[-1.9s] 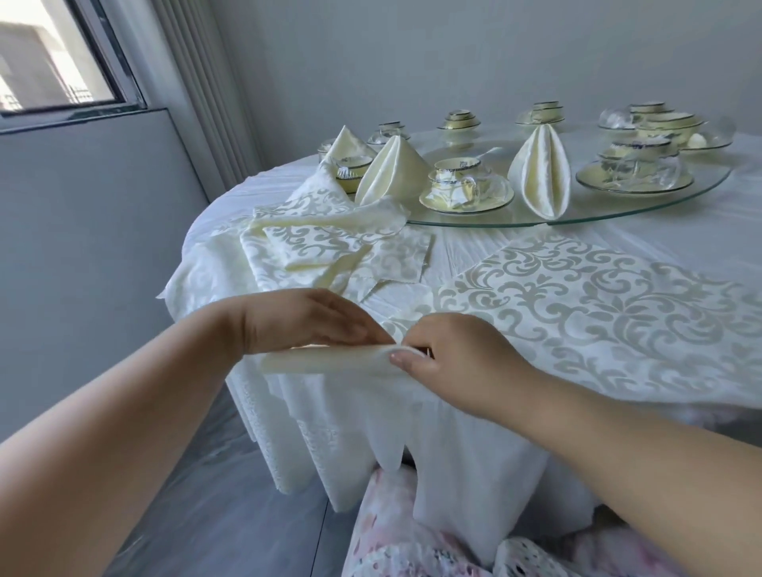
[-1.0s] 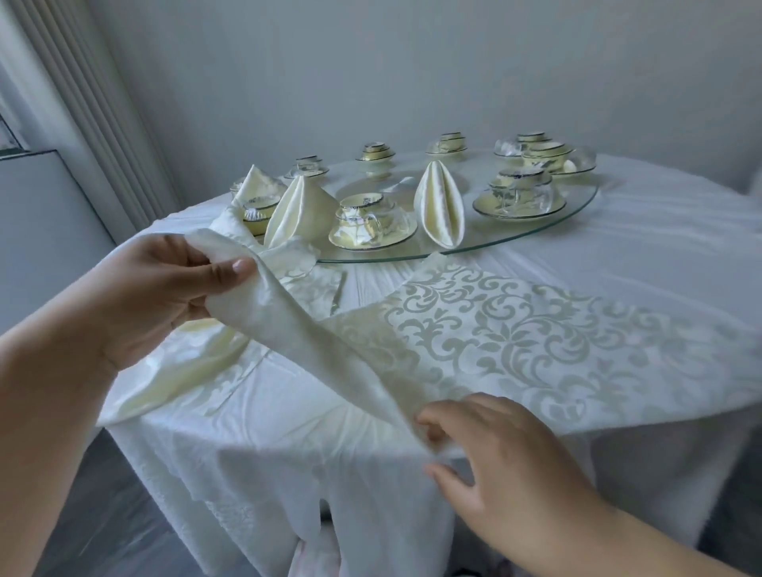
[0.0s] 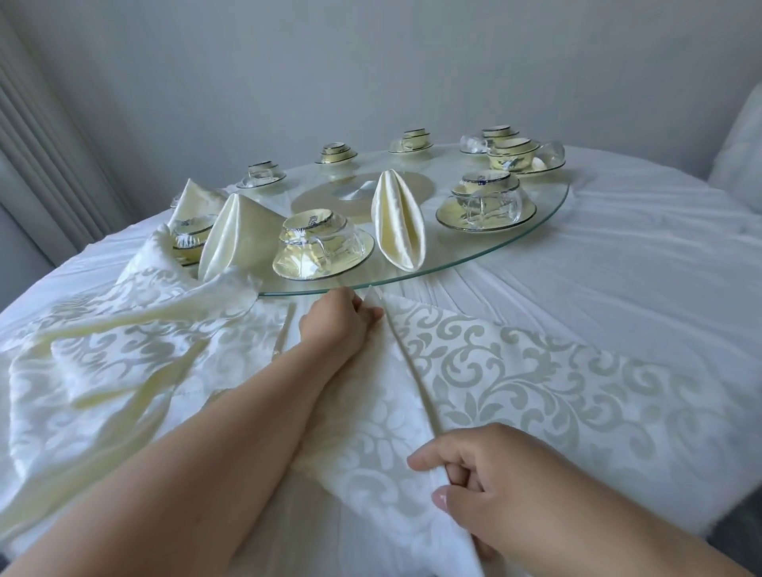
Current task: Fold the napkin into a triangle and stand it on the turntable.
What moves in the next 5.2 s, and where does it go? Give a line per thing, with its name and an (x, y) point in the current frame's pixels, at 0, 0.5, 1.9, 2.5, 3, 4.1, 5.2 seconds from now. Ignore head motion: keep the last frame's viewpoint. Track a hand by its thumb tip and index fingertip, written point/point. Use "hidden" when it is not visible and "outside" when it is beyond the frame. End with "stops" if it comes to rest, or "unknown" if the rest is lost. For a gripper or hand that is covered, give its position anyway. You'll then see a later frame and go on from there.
cream damask napkin: (476, 410) (476, 410) (498, 444) (525, 424) (455, 399) (432, 401) (434, 410)
left hand: (375, 303)/(355, 316) (385, 306)/(362, 311) (434, 418)/(406, 335) (453, 452)/(404, 334) (448, 447)/(405, 332) (459, 425)/(472, 429) (376, 328)/(392, 315)
right hand: (416, 478)/(390, 444) (381, 476)/(354, 395) (473, 389)/(465, 378) (643, 407)/(646, 389) (497, 285)/(492, 319) (446, 308)/(467, 308) (421, 334)/(415, 335)

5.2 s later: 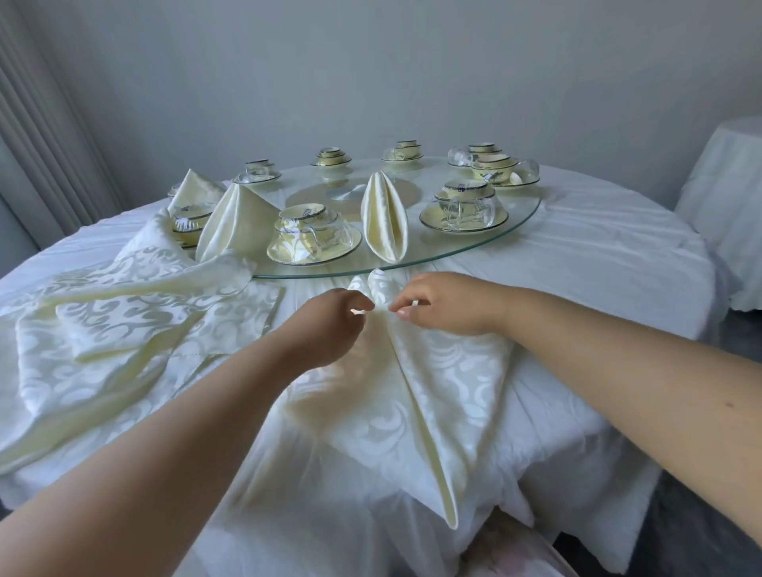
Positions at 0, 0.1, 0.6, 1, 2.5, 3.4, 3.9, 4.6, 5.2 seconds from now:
cream damask napkin: (405, 381) (402, 378) (405, 387) (400, 381) (399, 358) (399, 371) (396, 401) (395, 394) (403, 390)
left hand: (358, 307)/(373, 298) (362, 309)/(376, 294) (366, 305)/(386, 280) (375, 323)/(398, 309) (375, 264)/(342, 266) (393, 334)/(341, 339) (375, 352)/(332, 362) (369, 356)/(348, 342) (414, 452)/(414, 363)
right hand: (397, 312)/(392, 315) (390, 322)/(392, 325) (394, 344)/(386, 328) (399, 393)/(354, 363) (382, 260)/(392, 258) (404, 349)/(423, 336) (385, 362)/(410, 356) (376, 334)/(410, 337) (370, 336)/(402, 329)

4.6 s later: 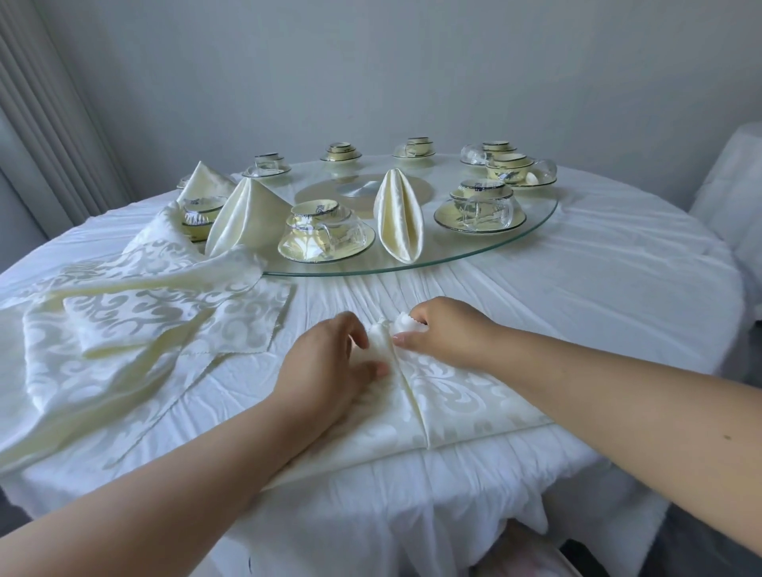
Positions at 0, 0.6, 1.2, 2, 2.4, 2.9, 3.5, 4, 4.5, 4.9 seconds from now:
cream damask napkin: (411, 399) (420, 395) (422, 398) (426, 400) (422, 391) (417, 390) (463, 394) (462, 396) (468, 392) (438, 338)
left hand: (384, 358)/(363, 344) (436, 463)/(433, 368) (442, 477)/(434, 372) (435, 475)/(432, 371) (431, 457)/(430, 367) (446, 475)/(436, 373) (448, 421)/(443, 371) (443, 419)/(452, 395) (445, 458)/(458, 408) (416, 329)/(399, 356)
right hand: (392, 335)/(426, 340) (384, 337)/(418, 331) (330, 344)/(372, 334) (336, 342)/(376, 336) (332, 329)/(373, 331) (334, 330)/(379, 324) (464, 276)/(493, 300) (414, 343)/(461, 339) (421, 337)/(440, 338) (438, 314)/(454, 327)

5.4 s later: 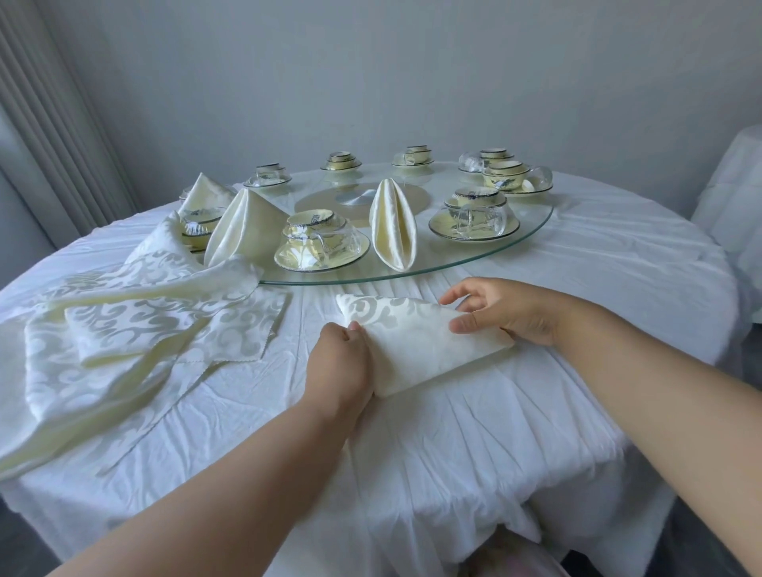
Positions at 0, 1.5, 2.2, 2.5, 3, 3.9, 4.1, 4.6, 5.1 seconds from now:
cream damask napkin: (411, 341) (411, 343) (415, 344) (413, 349) (406, 349) (409, 347) (412, 331) (418, 296) (437, 284)
left hand: (346, 317)/(355, 343) (365, 301)/(350, 302) (423, 354)/(393, 310) (411, 353)/(391, 308) (409, 358)/(389, 311) (360, 330)/(392, 323) (356, 326)/(389, 322) (373, 287)/(365, 296) (341, 267)/(361, 261)
right hand: (449, 338)/(438, 307) (451, 324)/(453, 329) (463, 269)/(461, 290) (449, 364)/(435, 324) (424, 361)/(406, 327) (391, 391)/(385, 329) (367, 361)/(378, 359) (399, 286)/(422, 281) (441, 269)/(458, 280)

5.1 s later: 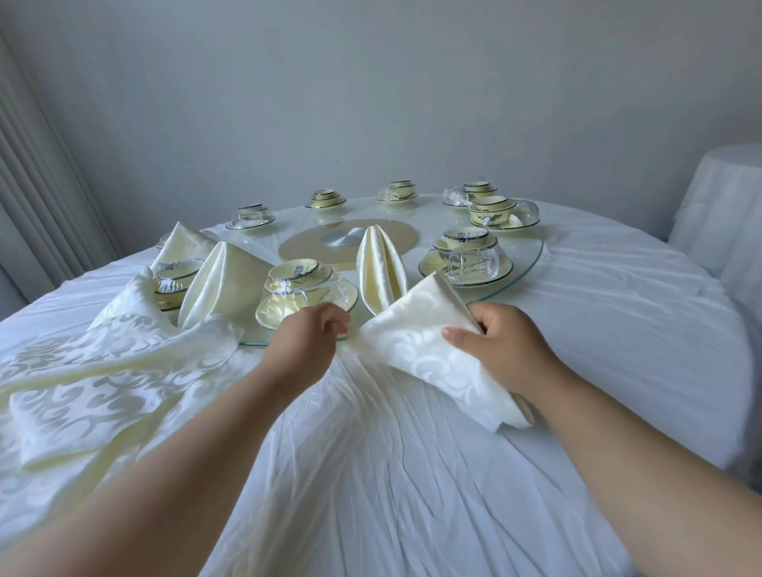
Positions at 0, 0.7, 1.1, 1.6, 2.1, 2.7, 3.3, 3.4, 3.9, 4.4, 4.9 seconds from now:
cream damask napkin: (435, 345) (453, 328) (463, 305) (481, 290) (453, 261) (385, 262) (375, 274) (374, 279) (375, 273) (373, 276) (369, 267)
left hand: (327, 327)/(350, 319) (325, 357)/(341, 328) (267, 366)/(283, 322) (254, 338)/(255, 321) (412, 333)/(414, 310) (369, 342)/(381, 318) (354, 319)/(357, 294) (356, 310)/(362, 285) (367, 289)/(363, 306) (364, 286)/(359, 310) (370, 274)/(372, 281)
right hand: (438, 330)/(456, 339) (464, 315)/(474, 326) (481, 298)/(480, 302) (501, 287)/(511, 312) (466, 250)/(487, 272) (391, 254)/(398, 263) (359, 261)/(390, 262) (375, 251)/(396, 255) (392, 254)/(388, 270) (395, 255)/(397, 289) (394, 257)/(376, 279)

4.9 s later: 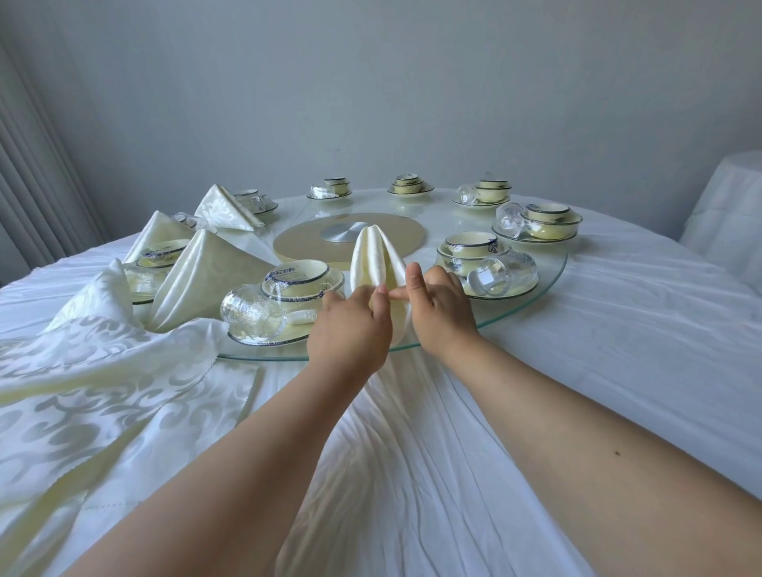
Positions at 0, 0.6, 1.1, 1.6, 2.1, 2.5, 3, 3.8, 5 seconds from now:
cream damask napkin: (376, 271) (371, 286) (379, 289) stops
cream damask napkin: (89, 428) (89, 428) (102, 419) (124, 481) (267, 468) (339, 475) (318, 486) (286, 478) (327, 509)
left hand: (378, 282)/(379, 288) (329, 293)/(322, 327) (82, 461)/(66, 482) (156, 439)/(155, 503) (149, 498)/(174, 477) (349, 494)/(356, 465) outside outside (184, 468)/(151, 538)
right hand: (409, 263)/(383, 286) (380, 249)/(378, 278) (217, 394)/(223, 441) (209, 351)/(177, 385) (486, 369)/(453, 405) (561, 369)/(568, 373) (346, 503)/(406, 513) (310, 518)/(337, 527) (392, 394)/(427, 378)

